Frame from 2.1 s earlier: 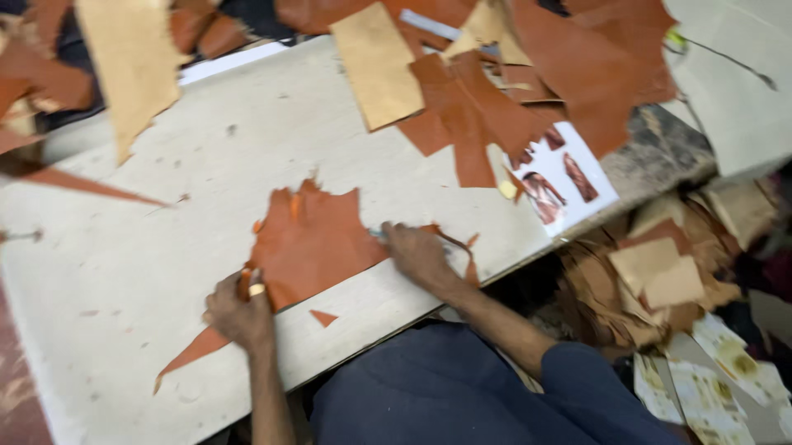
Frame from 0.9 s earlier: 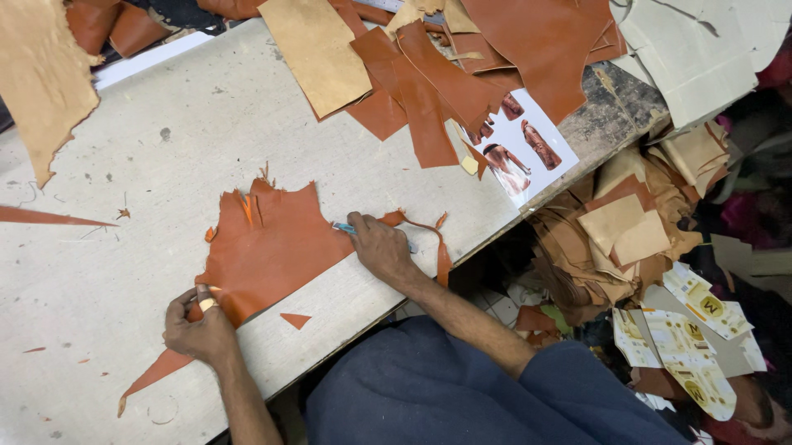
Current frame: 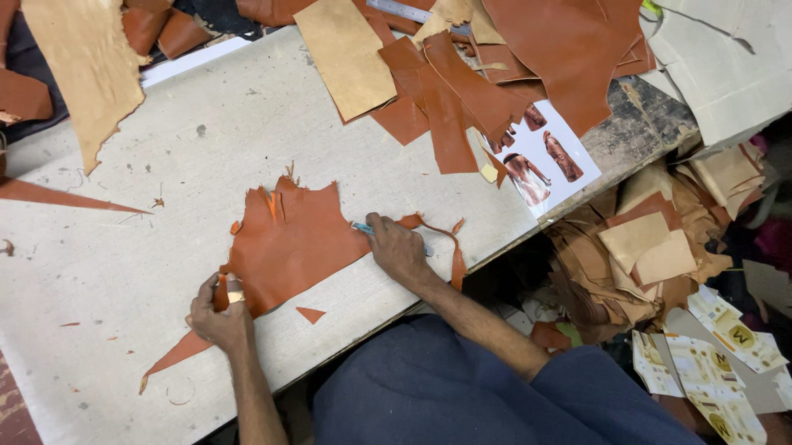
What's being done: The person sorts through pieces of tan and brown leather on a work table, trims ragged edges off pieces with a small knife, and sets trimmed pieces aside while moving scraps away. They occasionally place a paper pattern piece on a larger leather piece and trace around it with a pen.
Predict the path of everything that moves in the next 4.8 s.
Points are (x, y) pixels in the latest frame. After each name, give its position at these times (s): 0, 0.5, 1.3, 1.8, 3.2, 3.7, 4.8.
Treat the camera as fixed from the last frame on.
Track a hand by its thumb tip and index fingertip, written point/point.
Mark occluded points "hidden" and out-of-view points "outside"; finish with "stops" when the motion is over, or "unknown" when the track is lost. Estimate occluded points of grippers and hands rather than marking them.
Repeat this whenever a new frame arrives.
small teal utility knife: (364, 229) (371, 217) (304, 239) (305, 245) (409, 285) (270, 274) (321, 293)
brown leather piece: (295, 251) (305, 250) (302, 251) (307, 253) (291, 275) (305, 270) (296, 298)
left hand: (234, 275)/(223, 276) (240, 268)/(233, 272) (232, 272)/(230, 270) (231, 276)/(229, 275) (347, 248)/(345, 235) (244, 278)/(252, 264) (254, 272)/(245, 263)
right hand: (369, 233)/(374, 223) (374, 221)/(378, 216) (273, 263)/(276, 259) (277, 264)/(280, 265) (418, 295)/(425, 288) (279, 290)/(286, 290) (324, 294)/(331, 283)

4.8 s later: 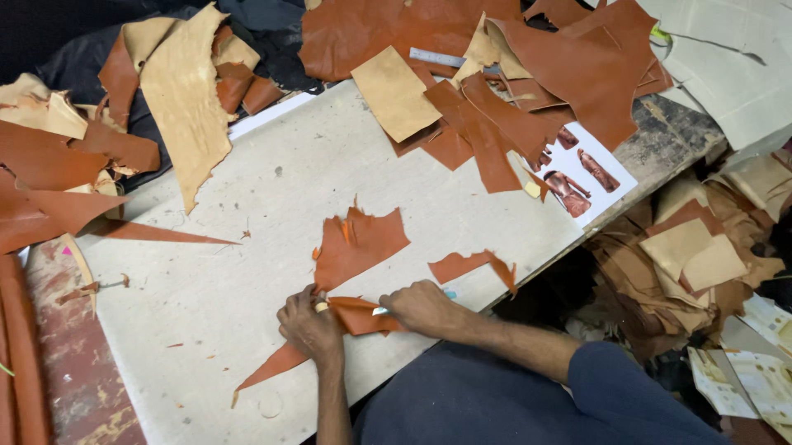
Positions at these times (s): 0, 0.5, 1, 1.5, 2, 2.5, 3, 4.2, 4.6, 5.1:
small teal utility knife: (386, 310) (419, 323) (507, 291) (657, 202) (532, 127) (578, 175) stops
brown leather piece: (361, 316) (388, 309) (509, 303) (607, 224) (500, 123) stops
jagged brown leather offcut: (359, 245) (360, 242) (374, 247) (449, 229) (555, 202) (516, 251) (434, 338) hidden hidden hidden
pointed brown leather offcut: (272, 367) (272, 367) (333, 346) (406, 320) (496, 288) (445, 362) (409, 413) hidden hidden hidden
long ragged brown leather piece: hidden hidden hidden hidden hidden hidden hidden outside (18, 165) (36, 149)
left hand: (322, 295)/(313, 287) (333, 299)/(331, 294) (406, 347)/(416, 334) (392, 369)/(394, 366) (486, 266)/(486, 265) (448, 277)/(456, 258) (391, 393)/(384, 375) outside (232, 428)/(218, 388) (231, 388)/(216, 353)
right hand: (387, 312)/(392, 302) (437, 317)/(427, 310) (496, 306)/(505, 308) (634, 217)/(643, 232) (523, 137)/(529, 119) (536, 195)/(541, 178) (456, 327)/(431, 317) (110, 265)/(72, 240) (18, 167)/outside (70, 190)/(53, 142)

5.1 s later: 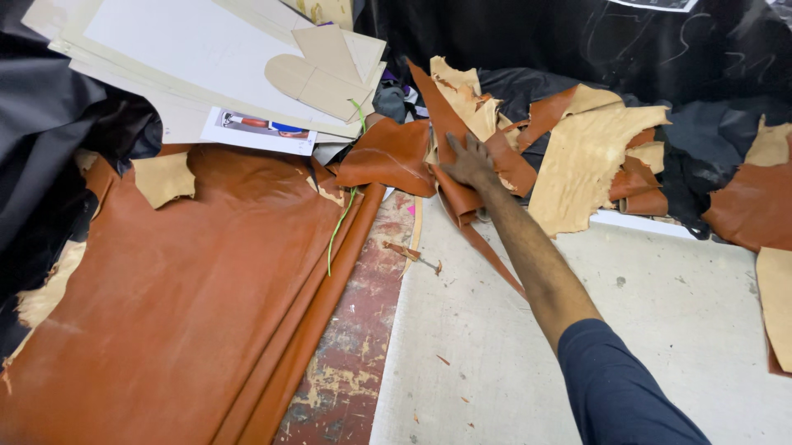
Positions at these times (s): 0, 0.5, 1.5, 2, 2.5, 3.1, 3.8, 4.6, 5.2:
long ragged brown leather piece: (448, 130) (321, 338) (418, 338) outside outside outside outside outside outside
left hand: outside/(463, 398) (389, 384)/(346, 350) (329, 345)/(321, 332) (543, 413)/(528, 410) (527, 431)/(511, 429) (517, 428)/(503, 431) outside outside outside
right hand: (430, 165)/(448, 127) (400, 369)/(377, 334) (500, 341)/(503, 319) outside outside outside outside outside outside

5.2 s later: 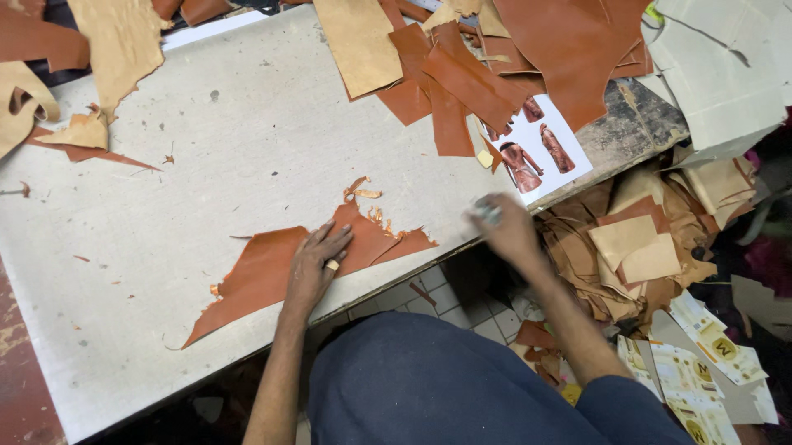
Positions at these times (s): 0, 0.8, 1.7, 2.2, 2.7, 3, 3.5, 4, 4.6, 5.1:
small teal utility knife: (488, 214) (432, 250) (439, 244) (384, 240) (363, 242) (350, 243) (329, 244) (305, 248) (422, 279) (266, 264)
long ragged brown leather piece: (297, 262) (308, 267) (302, 267) (307, 263) (314, 267) (308, 264) (321, 260) (325, 261) (314, 269) (332, 264)
left hand: (343, 254)/(350, 234) (382, 270)/(363, 231) (389, 294)/(366, 229) (369, 248)/(363, 222) (368, 242)/(369, 216) (380, 245)/(367, 211) (249, 288)/(229, 257) (259, 289)/(246, 216) (253, 267)/(263, 225) (275, 248)/(290, 240)
right hand: (469, 215)/(481, 204) (424, 254)/(439, 251) (407, 266)/(393, 260) (387, 242)/(393, 233) (385, 252)/(388, 244) (418, 280)/(413, 273) (292, 254)/(287, 252) (260, 275)/(256, 269) (373, 257)/(369, 251) (271, 285)/(266, 271)

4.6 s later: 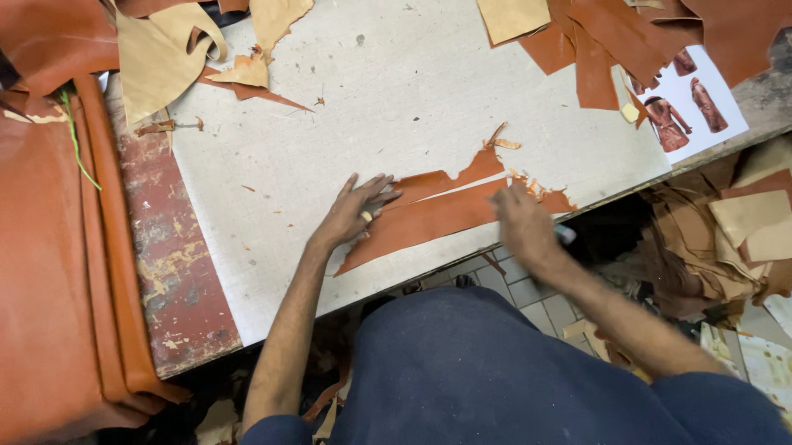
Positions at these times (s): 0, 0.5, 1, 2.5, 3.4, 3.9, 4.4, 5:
small teal utility knife: (559, 231) (395, 208) (448, 214) (662, 50) (651, 121) (640, 131) (630, 141) (638, 146)
long ragged brown leather piece: (439, 216) (461, 213) (453, 211) (631, 102) (581, 144) (589, 156) (576, 165) (581, 170)
frayed brown and tan leather offcut: (445, 179) (454, 180) (461, 176) (450, 110) stops
small ragged tan leather offcut: hidden hidden hidden hidden hidden (564, 131) (571, 128) (625, 190)
left hand: (380, 211)/(395, 170) (404, 194)/(418, 187) (419, 176)/(412, 166) (647, 136)/(620, 54) (598, 170)/(594, 123) (576, 159)/(543, 192) (581, 143)/(582, 138) (566, 130)/(574, 135)
right hand: (500, 208)/(497, 202) (395, 230)/(390, 216) (441, 226)/(441, 210) (624, 76)/(620, 67) (621, 143)/(602, 124) (624, 143)/(606, 108) (596, 152)/(588, 151) (603, 152)/(598, 171)

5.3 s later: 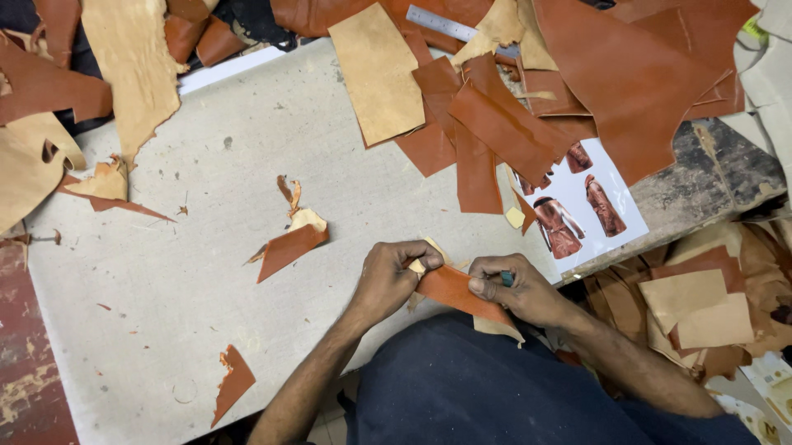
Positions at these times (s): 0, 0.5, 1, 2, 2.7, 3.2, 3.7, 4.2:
small teal utility knife: (506, 278) (542, 199) (478, 226) (462, 187) stops
long ragged brown leather piece: (458, 292) (474, 205) (497, 131) stops
frayed brown and tan leather offcut: (292, 244) (292, 244) (297, 241) (277, 376) hidden hidden hidden hidden
small ragged tan leather offcut: (495, 326) (430, 271) (430, 271) (324, 377) hidden hidden hidden hidden
large brown leather piece with tan back: (31, 161) (31, 161) (31, 161) (31, 161) (31, 161) outside outside outside
left hand: (432, 261)/(440, 264) (410, 159)/(432, 137) (305, 258)/(300, 239) (288, 423)/(272, 417) (156, 383)/(147, 371) (201, 328)/(198, 316) (150, 277)/(154, 255) outside/(42, 205)
right hand: (471, 284)/(475, 299) (510, 203)/(513, 218) (464, 236)/(472, 213) (341, 361)/(334, 356) (146, 278)/(104, 272) (29, 94)/(6, 78) outside unknown

